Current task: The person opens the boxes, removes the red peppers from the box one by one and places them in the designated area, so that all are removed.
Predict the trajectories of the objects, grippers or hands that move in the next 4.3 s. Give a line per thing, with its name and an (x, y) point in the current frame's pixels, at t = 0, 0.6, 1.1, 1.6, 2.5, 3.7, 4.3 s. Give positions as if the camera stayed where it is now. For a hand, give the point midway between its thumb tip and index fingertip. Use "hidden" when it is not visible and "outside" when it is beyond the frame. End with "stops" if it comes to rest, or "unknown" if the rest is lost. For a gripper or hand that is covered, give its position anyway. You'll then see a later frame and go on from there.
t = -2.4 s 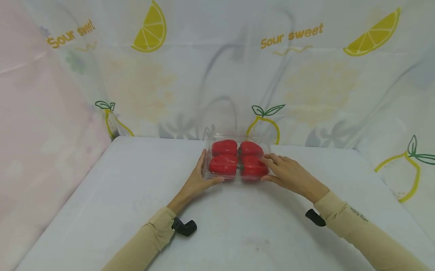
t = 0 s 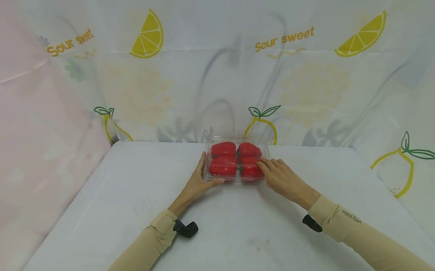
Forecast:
clear plastic clamshell box: (238, 160) (238, 160) (239, 160) (238, 160) (239, 159) (240, 157) (239, 152)
right hand: (259, 172) (259, 171) (260, 172) (262, 172) (263, 169) (276, 142) (273, 127)

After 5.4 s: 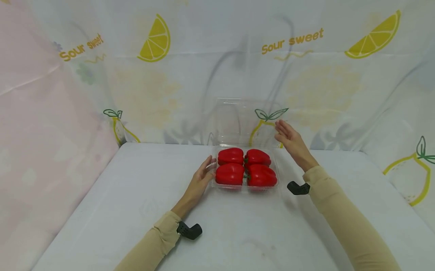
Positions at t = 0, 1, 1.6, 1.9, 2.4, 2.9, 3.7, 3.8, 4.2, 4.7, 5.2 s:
right hand: (274, 128) (274, 132) (266, 153) (260, 164) (253, 172) (252, 175) (252, 173) (254, 172) (251, 174) (252, 172) (253, 171)

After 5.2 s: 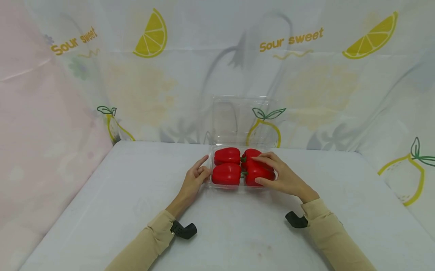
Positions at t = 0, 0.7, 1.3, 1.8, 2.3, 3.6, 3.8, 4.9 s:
red bell pepper: (260, 172) (261, 171) (261, 168) (263, 164) (267, 160) (285, 151) stops
right hand: (251, 171) (253, 168) (256, 164) (261, 159) (267, 153) (289, 141) stops

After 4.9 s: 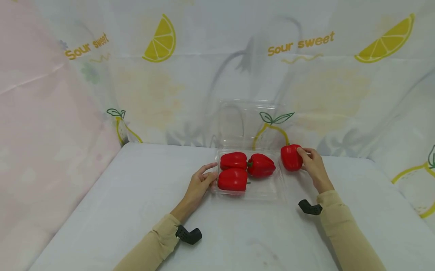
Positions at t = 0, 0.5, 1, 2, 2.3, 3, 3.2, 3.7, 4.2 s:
right hand: (298, 148) (299, 150) (300, 151) (303, 150) (303, 148) (291, 148) (287, 150) (277, 156) (264, 164)

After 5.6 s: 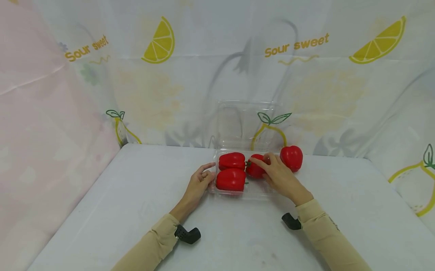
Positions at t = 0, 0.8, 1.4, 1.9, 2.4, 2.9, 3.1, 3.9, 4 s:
red bell pepper: (258, 166) (258, 166) (259, 169) (261, 169) (262, 167) (263, 164) (264, 161) (275, 153) (277, 152)
right hand: (253, 170) (253, 171) (251, 172) (253, 170) (256, 164) (260, 159) (263, 157) (276, 146) (278, 145)

